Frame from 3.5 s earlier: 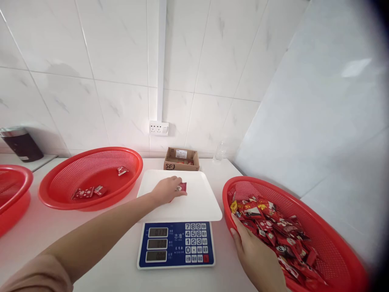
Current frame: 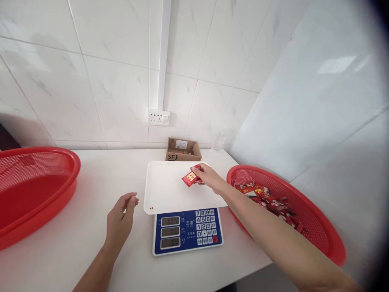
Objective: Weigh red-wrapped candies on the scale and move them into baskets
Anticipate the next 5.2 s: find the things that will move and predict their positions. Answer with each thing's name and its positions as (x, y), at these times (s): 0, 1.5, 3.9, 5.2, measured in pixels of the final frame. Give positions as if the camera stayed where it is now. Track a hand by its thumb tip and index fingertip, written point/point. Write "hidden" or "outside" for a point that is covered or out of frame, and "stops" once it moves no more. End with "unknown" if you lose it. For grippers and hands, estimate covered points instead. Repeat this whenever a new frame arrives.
red candy with yellow characters: (191, 178) (181, 183) stops
plain red candy packet: hidden hidden (233, 169) (188, 170)
right hand: (190, 168)/(193, 171) (189, 182)/(190, 181) (244, 168)/(235, 166) (177, 206)/(173, 193)

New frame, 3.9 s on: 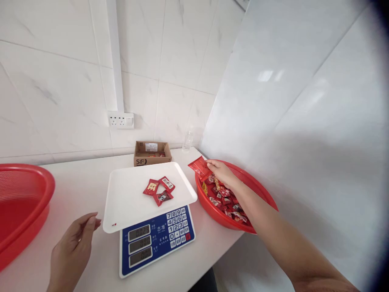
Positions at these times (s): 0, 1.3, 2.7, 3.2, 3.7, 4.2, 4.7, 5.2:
red candy with white rectangular label: (167, 183) (162, 191) (167, 194) stops
plain red candy packet: (199, 166) (157, 174) stops
dark red candy: hidden hidden hidden hidden hidden (178, 182) (165, 186) (165, 186)
right hand: (207, 163)/(201, 163) (143, 216)/(140, 203) (207, 202)/(205, 192) unknown

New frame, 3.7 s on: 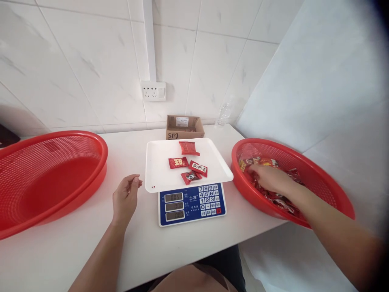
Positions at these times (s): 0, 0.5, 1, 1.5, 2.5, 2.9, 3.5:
red candy with black picture: (191, 177) (191, 177) (191, 177) (191, 177) (191, 177) (194, 172) (170, 158)
dark red candy: hidden (211, 158) (197, 160) stops
left hand: (137, 179)/(139, 177) (137, 179)/(139, 177) (137, 179)/(139, 177) (135, 177)/(135, 175) (171, 172)/(163, 155) (199, 175)/(190, 161) (165, 161)/(170, 158)
right hand: (258, 173)/(251, 174) (220, 154)/(213, 149) (258, 164)/(254, 154) (245, 181)/(243, 172) (246, 182)/(242, 171) stops

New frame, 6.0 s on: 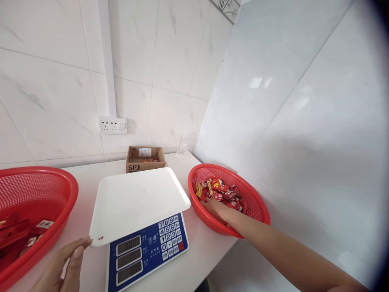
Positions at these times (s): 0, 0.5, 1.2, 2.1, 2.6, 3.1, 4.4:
red candy with gold picture: hidden (202, 173) (163, 189) (159, 204) stops
red candy with large white circle: hidden hidden hidden hidden hidden (205, 167) (135, 203)

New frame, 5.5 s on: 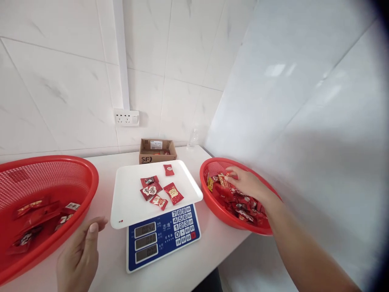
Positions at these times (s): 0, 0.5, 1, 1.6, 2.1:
red candy with small round logo: (168, 170) (168, 170) (171, 181) stops
small red and white candy: (226, 174) (159, 180) stops
right hand: (226, 175)/(224, 170) (165, 169)/(163, 163) (169, 187)/(165, 182) (194, 194)/(190, 188) (212, 199)/(209, 189)

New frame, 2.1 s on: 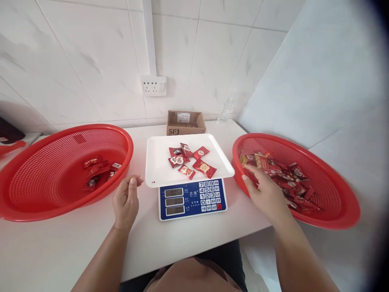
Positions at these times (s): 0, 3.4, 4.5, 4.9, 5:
small red and cream candy: (187, 171) (187, 171) (187, 171) (190, 171) (196, 169)

